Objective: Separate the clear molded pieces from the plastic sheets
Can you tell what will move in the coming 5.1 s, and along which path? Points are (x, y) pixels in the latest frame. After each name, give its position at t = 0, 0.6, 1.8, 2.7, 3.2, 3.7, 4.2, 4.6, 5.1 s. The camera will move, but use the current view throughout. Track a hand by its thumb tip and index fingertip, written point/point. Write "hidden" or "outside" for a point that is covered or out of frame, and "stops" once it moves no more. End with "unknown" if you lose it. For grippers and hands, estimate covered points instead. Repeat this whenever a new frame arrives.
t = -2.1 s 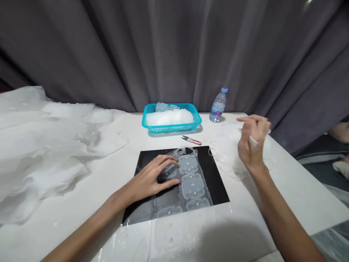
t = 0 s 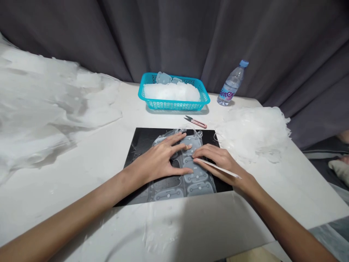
white craft knife: (217, 168) (217, 169) (216, 168) (224, 160) (204, 164) (206, 166) (207, 167) (199, 159) (215, 159)
clear molded piece: (193, 146) (193, 146) (193, 146) (193, 146) (188, 143) (187, 144) (185, 142) (185, 149) (184, 147)
left hand: (192, 173)/(190, 147) (192, 173)/(191, 147) (192, 171)/(191, 145) (193, 171)/(187, 135) (192, 149)/(184, 149) (191, 151)/(182, 150) (190, 147)/(186, 150) (194, 156)/(187, 157) (192, 154)/(187, 155)
right hand: (197, 162)/(193, 162) (198, 160)/(195, 162) (195, 155)/(188, 154) (211, 142)/(203, 144) (195, 151)/(193, 150) (189, 157)/(193, 158) (189, 158)/(195, 162) (197, 155)/(199, 155) (195, 156)/(192, 153)

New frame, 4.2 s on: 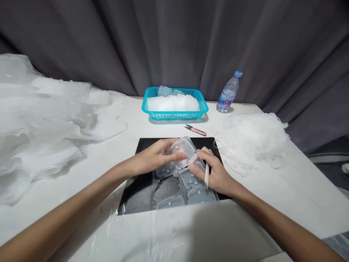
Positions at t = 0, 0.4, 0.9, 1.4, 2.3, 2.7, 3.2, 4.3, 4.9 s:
white craft knife: (207, 175) (200, 167) (214, 166) (210, 171) (218, 170) (205, 186) (210, 175) (246, 136) (203, 183)
clear molded piece: (183, 152) (183, 158) (182, 157) (184, 159) (183, 159) (184, 156) (180, 165) (174, 154) (182, 157)
left hand: (190, 156)/(186, 158) (193, 165)/(187, 166) (192, 162)/(188, 163) (194, 161)/(189, 164) (190, 167)/(194, 168) (191, 161)/(192, 162) (190, 167)/(191, 151) (177, 160)/(174, 159) (190, 149)/(185, 158)
right hand: (190, 166)/(195, 170) (198, 162)/(199, 163) (195, 164)/(192, 161) (196, 163)/(195, 164) (202, 160)/(202, 159) (198, 168)/(187, 164) (203, 156)/(199, 156) (230, 127)/(229, 135) (194, 163)/(195, 163)

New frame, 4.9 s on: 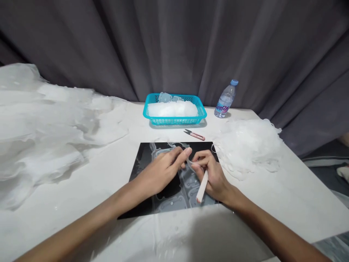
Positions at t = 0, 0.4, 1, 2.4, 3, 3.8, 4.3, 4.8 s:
white craft knife: (202, 186) (208, 172) (204, 157) (191, 173) (190, 173) (190, 175) (190, 180) (192, 183)
clear molded piece: (183, 162) (187, 174) (193, 156) (176, 156) stops
left hand: (190, 153)/(185, 162) (191, 165)/(188, 157) (183, 166)/(179, 152) (159, 184)/(171, 174) (161, 183)/(171, 175) (160, 182)/(168, 176) stops
right hand: (194, 167)/(194, 167) (197, 157)/(191, 153) (200, 148)/(200, 147) (172, 175)/(172, 176) (172, 174)/(170, 175) (172, 176)/(169, 175) (171, 175)/(171, 176) (173, 174)/(173, 176)

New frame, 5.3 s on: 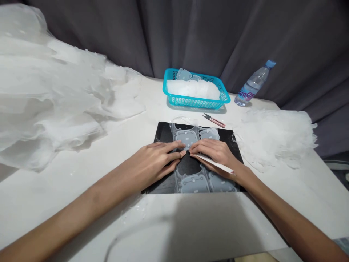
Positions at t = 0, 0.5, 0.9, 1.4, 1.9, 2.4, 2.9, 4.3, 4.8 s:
white craft knife: (213, 163) (214, 171) (209, 166) (213, 164) (223, 161) (243, 156) (211, 158) (216, 159) (216, 159)
clear molded plastic sheet: (203, 170) (203, 170) (203, 170) (202, 168) (200, 161) (196, 163) (196, 164) (201, 164) (198, 166)
clear molded piece: (187, 138) (187, 138) (187, 138) (185, 138) (189, 134) (180, 137) (184, 140) (181, 144) (182, 152)
left hand: (179, 161)/(185, 157) (179, 160)/(186, 156) (183, 148)/(172, 153) (189, 149)/(184, 156) (182, 138)/(174, 145) (184, 138)/(185, 139) (188, 140)/(187, 139) (192, 140)/(193, 146) (197, 152)/(191, 153)
right hand: (194, 155)/(191, 156) (194, 154)/(191, 155) (190, 152)/(185, 146) (198, 143)/(192, 143) (198, 147)/(191, 143) (223, 137)/(205, 146) (197, 145)/(194, 143) (197, 145)/(197, 147) (202, 145)/(200, 144)

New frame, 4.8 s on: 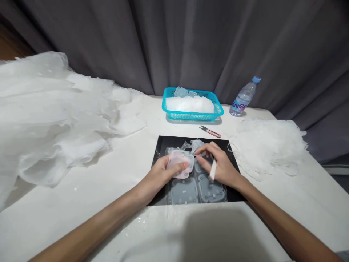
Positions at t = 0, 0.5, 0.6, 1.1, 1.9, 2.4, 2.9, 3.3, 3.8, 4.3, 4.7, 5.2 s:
white craft knife: (213, 170) (190, 163) (191, 161) (200, 159) (201, 146) (201, 153) (188, 158) (196, 147) (198, 156) (196, 162) (198, 161) (198, 160)
clear molded piece: (181, 164) (178, 168) (178, 169) (180, 169) (180, 164) (182, 163) (181, 169) (173, 161) (176, 166) (177, 172) (175, 166) (174, 164)
left hand: (193, 164)/(189, 164) (186, 170)/(184, 161) (185, 167)/(185, 161) (186, 164)/(180, 169) (182, 165)/(178, 168) (182, 163)/(177, 163) (180, 170)/(182, 174) (175, 152)/(171, 155) (185, 163)/(175, 155) (187, 165)/(176, 159) (184, 163)/(177, 158) (183, 162)/(176, 158)
right hand: (199, 157)/(197, 156) (175, 160)/(178, 159) (175, 159)/(179, 158) (186, 159)/(188, 163) (188, 145)/(191, 144) (192, 158)/(189, 160) (191, 155)/(186, 156) (188, 147)/(186, 143) (190, 159)/(184, 159) (187, 158)/(188, 161) stops

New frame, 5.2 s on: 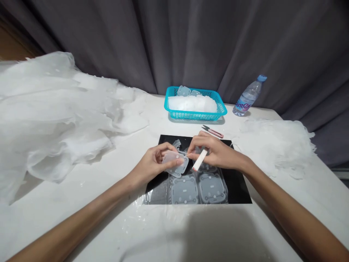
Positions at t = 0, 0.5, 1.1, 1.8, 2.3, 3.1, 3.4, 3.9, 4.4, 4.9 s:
white craft knife: (200, 160) (197, 157) (242, 171) (236, 182) (243, 182) (240, 190) (242, 157) (248, 181) (217, 187) (228, 178)
clear molded plastic sheet: (197, 177) (199, 179) (199, 179) (199, 179) (199, 179) (199, 179) (203, 171) (203, 178) (200, 181) (201, 182)
clear molded piece: (175, 164) (178, 163) (169, 148) stops
clear molded piece: (214, 186) (214, 186) (214, 186) (214, 186) (214, 186) (214, 186) (214, 186) (206, 157) (198, 164) (201, 163)
left hand: (184, 162)/(177, 158) (185, 159)/(178, 156) (200, 180)/(203, 169) (203, 187)/(208, 179) (203, 187)/(209, 178) (202, 188)/(208, 178) (201, 187)/(208, 177) (209, 154)/(208, 166) (200, 145)/(204, 161) (204, 156)/(208, 155)
right hand: (189, 157)/(190, 159) (188, 151)/(188, 153) (217, 169)/(216, 171) (215, 177)/(210, 176) (221, 176)/(216, 175) (215, 170)/(206, 165) (227, 142)/(221, 142) (223, 168)/(210, 166) (211, 169)/(206, 166) (211, 167)/(211, 167)

